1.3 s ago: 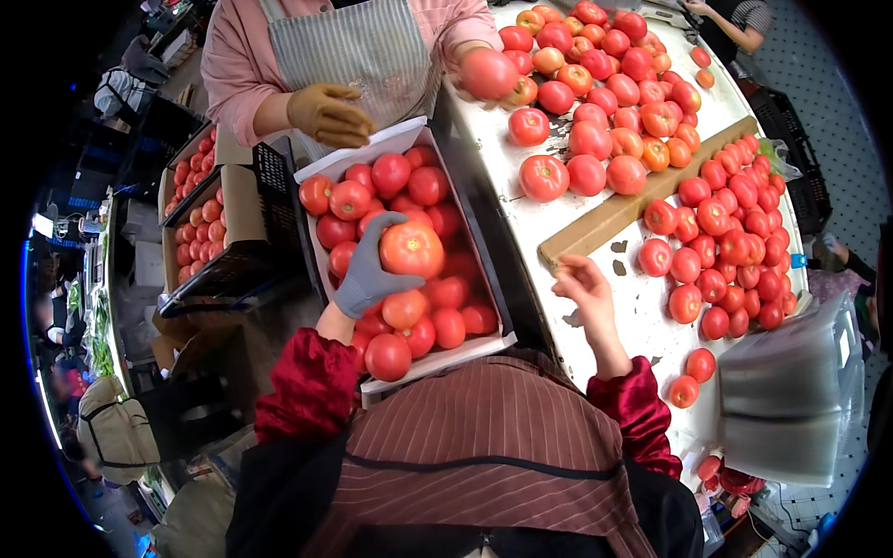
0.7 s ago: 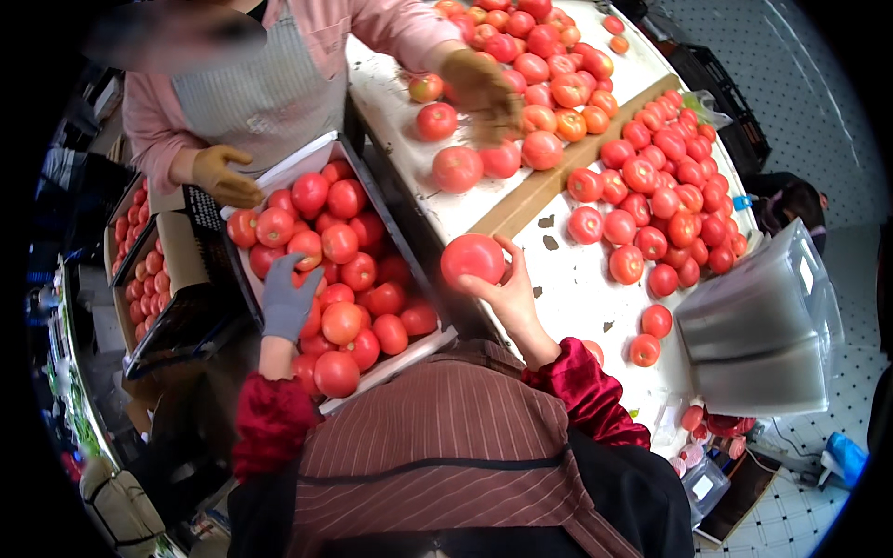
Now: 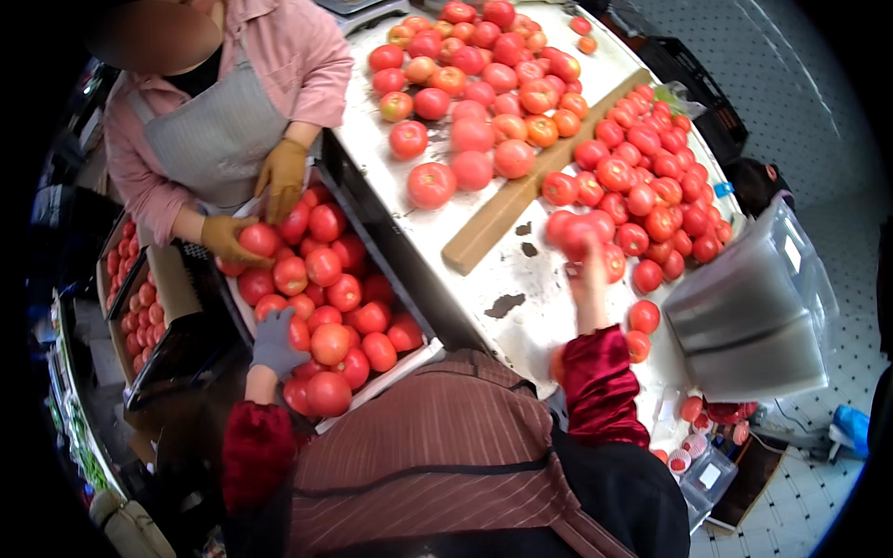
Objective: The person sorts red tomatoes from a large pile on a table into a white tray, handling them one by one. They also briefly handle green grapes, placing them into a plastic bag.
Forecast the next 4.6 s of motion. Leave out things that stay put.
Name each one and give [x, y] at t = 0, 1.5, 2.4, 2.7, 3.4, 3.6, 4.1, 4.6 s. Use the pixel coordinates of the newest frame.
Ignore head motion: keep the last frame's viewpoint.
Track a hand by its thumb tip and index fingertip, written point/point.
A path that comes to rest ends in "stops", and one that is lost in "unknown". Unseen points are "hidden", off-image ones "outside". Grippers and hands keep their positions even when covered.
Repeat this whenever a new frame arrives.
red tomato: [294, 333] [533, 269] [558, 258] stops
orange-red tomato: [329, 343] [337, 336] [469, 221] [481, 117] hidden hidden hidden hidden
red tomato: [328, 393] [328, 393] [333, 385] [335, 389] [374, 310] [395, 290] [485, 262] [601, 229]
red tomato: hidden hidden hidden hidden hidden hidden [353, 362] [346, 327]
left hand: [307, 355]/[291, 310] [353, 350]/[332, 319] [352, 393]/[335, 357] [353, 404]/[339, 364] [341, 311]/[350, 291] [337, 317]/[343, 301] [366, 384]/[353, 346] [353, 344]/[345, 289]
right hand: [586, 237]/[581, 236] [557, 276]/[527, 279] [495, 213]/[476, 216] [530, 149]/[510, 141] [385, 340]/[380, 276] [417, 285]/[401, 266] [515, 256]/[476, 262] [604, 246]/[593, 242]

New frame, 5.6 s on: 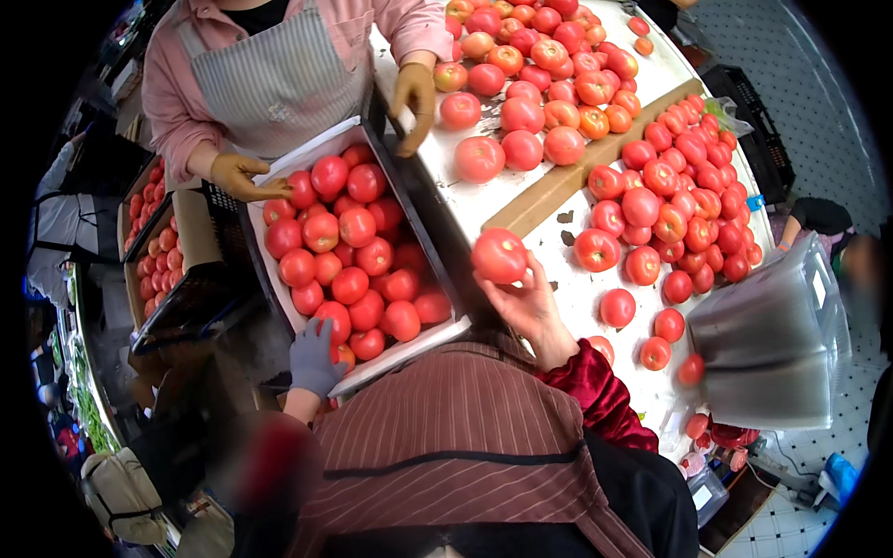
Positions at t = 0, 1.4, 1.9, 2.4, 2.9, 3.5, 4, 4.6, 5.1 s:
red tomato: [498, 255] [536, 276] stops
red tomato: [339, 359] [457, 350] [490, 363] [505, 379] [503, 386] [509, 381] [495, 362] stops
green grape: hidden [608, 446] [608, 446] [608, 446] [613, 435] outside hidden hidden hidden
left hand: [345, 365]/[328, 327] [451, 306]/[462, 320] [491, 327]/[485, 337] [507, 347]/[494, 346] [501, 359]/[490, 357] [510, 344]/[507, 349] [494, 321]/[494, 340] [491, 320]/[485, 337] [491, 326]/[485, 344]
right hand: [532, 253]/[503, 252] [491, 472]/[486, 444] [560, 457]/[559, 454] [596, 444]/[595, 444] [615, 446]/[614, 443] [625, 556]/[636, 557] [603, 454]/[607, 456] [595, 441]/[603, 440] [597, 442]/[601, 435]

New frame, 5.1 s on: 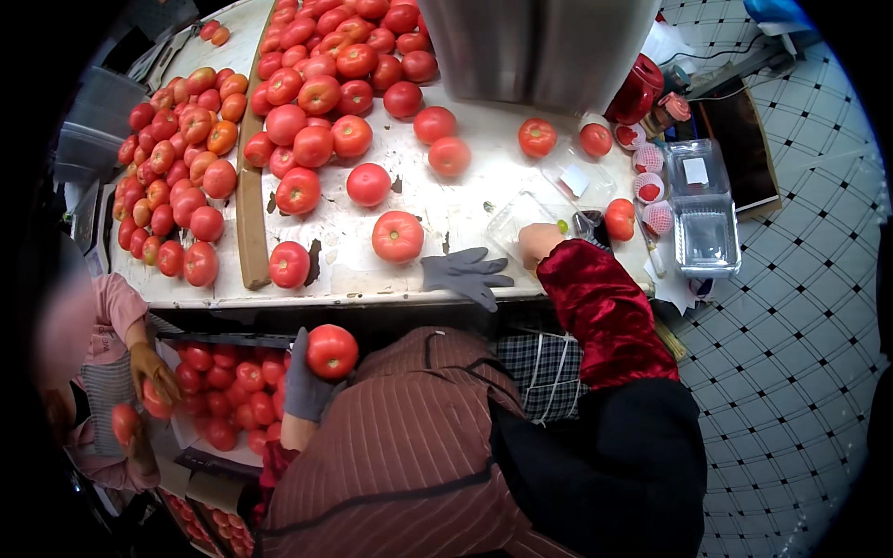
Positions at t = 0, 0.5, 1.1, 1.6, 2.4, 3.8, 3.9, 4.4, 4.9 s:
red tomato: [332, 352] [338, 342] [321, 341] [334, 298] [333, 209] stops
red tomato: hidden hidden hidden hidden [280, 439] [316, 227] [321, 213] [304, 154] [304, 154]
red tomato: hidden hidden hidden hidden hidden [272, 402] [271, 401] [233, 374] [264, 305]
left hand: [296, 333]/[329, 338] [301, 322]/[332, 322] [279, 337]/[316, 322] [288, 354]/[310, 328] [301, 445]/[267, 432] [285, 400]/[257, 398] [285, 400]/[257, 397] [210, 394]/[229, 362] [268, 381]/[266, 371]
right hand: [534, 260]/[533, 250] [477, 318]/[498, 327] [349, 388]/[343, 386] [338, 304]/[335, 280] [312, 272]/[306, 284] [322, 192]/[314, 216] [330, 179]/[323, 202] [259, 245]/[257, 207] [262, 286]/[262, 286]

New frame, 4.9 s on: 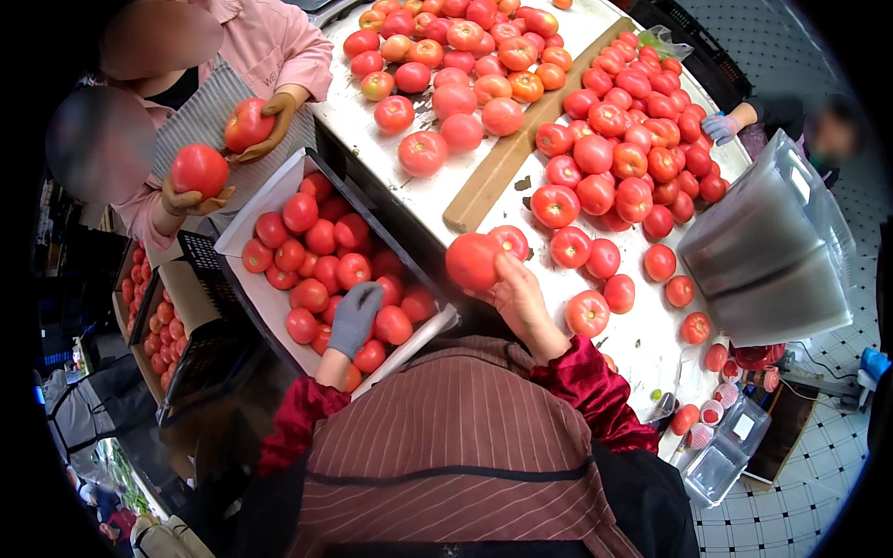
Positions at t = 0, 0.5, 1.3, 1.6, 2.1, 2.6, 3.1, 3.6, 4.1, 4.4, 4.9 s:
red tomato: [474, 261] [628, 246] [617, 228] stops
red tomato: hidden [397, 324] [437, 286] [491, 256] [543, 242] [509, 139] hidden hidden hidden hidden hidden
red tomato: hidden hidden hidden hidden [387, 291] [388, 270] [399, 264] [451, 247] [476, 160] hidden hidden
red tomato: hidden hidden hidden hidden hidden hidden hidden hidden hidden [361, 319] [379, 300]
left hand: [382, 298]/[383, 286] [398, 338]/[405, 303] [400, 279]/[423, 284] [391, 283]/[381, 261] [393, 305]/[383, 271] [359, 265]/[384, 259] [361, 271]/[383, 253] [371, 299]/[358, 284] [377, 339]/[364, 304] [374, 326]/[361, 302] [359, 287]/[390, 282]
right hand: [505, 256]/[485, 245] [645, 250]/[634, 242] [440, 323]/[450, 256] [522, 247]/[478, 252] [541, 266]/[567, 225] [524, 150]/[515, 145] [407, 293]/[401, 230] [481, 230]/[453, 234] [504, 150]/[481, 154] [467, 144]/[451, 142] [405, 324]/[388, 257]

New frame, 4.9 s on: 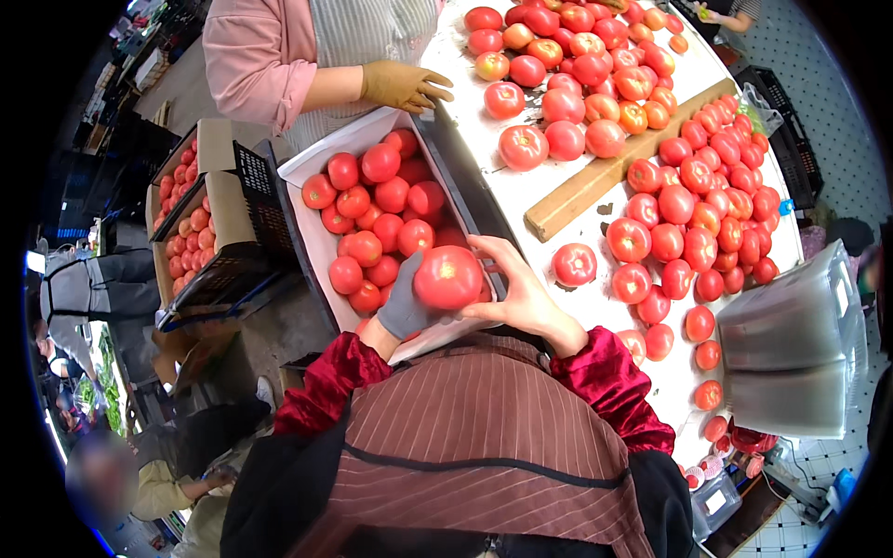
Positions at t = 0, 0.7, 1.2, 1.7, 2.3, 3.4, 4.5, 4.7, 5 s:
red tomato: [448, 278] [451, 273] [330, 362] hidden hidden hidden hidden hidden hidden
red tomato: hidden hidden hidden hidden [438, 297] [460, 283] [486, 258] [506, 238] [579, 151]
left hand: [430, 259]/[459, 263] [449, 270]/[443, 255] [324, 371]/[326, 357] [286, 342]/[289, 331] [446, 313]/[439, 281] [461, 285]/[459, 256] [423, 326]/[410, 302] [422, 328]/[409, 305] [422, 309]/[411, 301]
right hand: [469, 310]/[473, 240] [455, 299]/[465, 254] [399, 305]/[390, 277] [438, 270]/[433, 251] [507, 292]/[507, 278] [464, 309]/[477, 260] [521, 242]/[473, 257] [542, 229]/[489, 243] [604, 145]/[574, 145]

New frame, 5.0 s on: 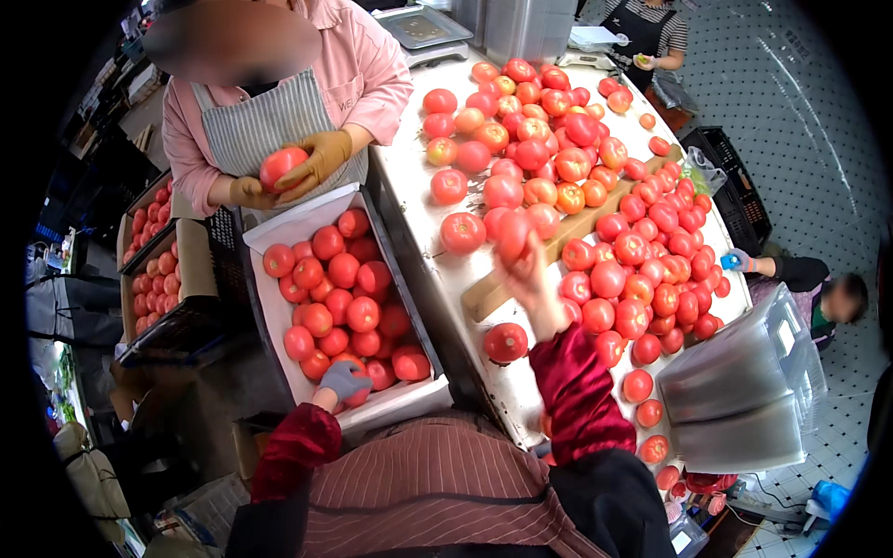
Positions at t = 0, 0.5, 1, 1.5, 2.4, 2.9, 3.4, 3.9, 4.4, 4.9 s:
red tomato: [350, 377] [366, 336] [412, 300] [493, 294] hidden hidden hidden hidden hidden hidden
red tomato: hidden hidden hidden [341, 388] [382, 340] [421, 328] [577, 309] hidden hidden hidden
red tomato: hidden hidden hidden hidden [314, 324] [317, 316] [314, 321] [394, 337] [460, 313] [593, 298]
left hand: [368, 379]/[358, 370] [336, 329]/[361, 313] [338, 395]/[324, 380] [352, 400]/[332, 386] [381, 354]/[376, 318] [322, 328]/[311, 312] [320, 341]/[312, 315] [394, 347]/[396, 308] [405, 353]/[402, 336] [414, 379]/[418, 348]
right hand: [536, 232]/[510, 231] [428, 291]/[424, 245] [440, 286]/[410, 298] [526, 292]/[488, 293] [500, 316]/[507, 274] [442, 319]/[424, 314] [599, 312]/[576, 305] [505, 327]/[511, 291] [493, 308]/[458, 307] [618, 309]/[590, 296]

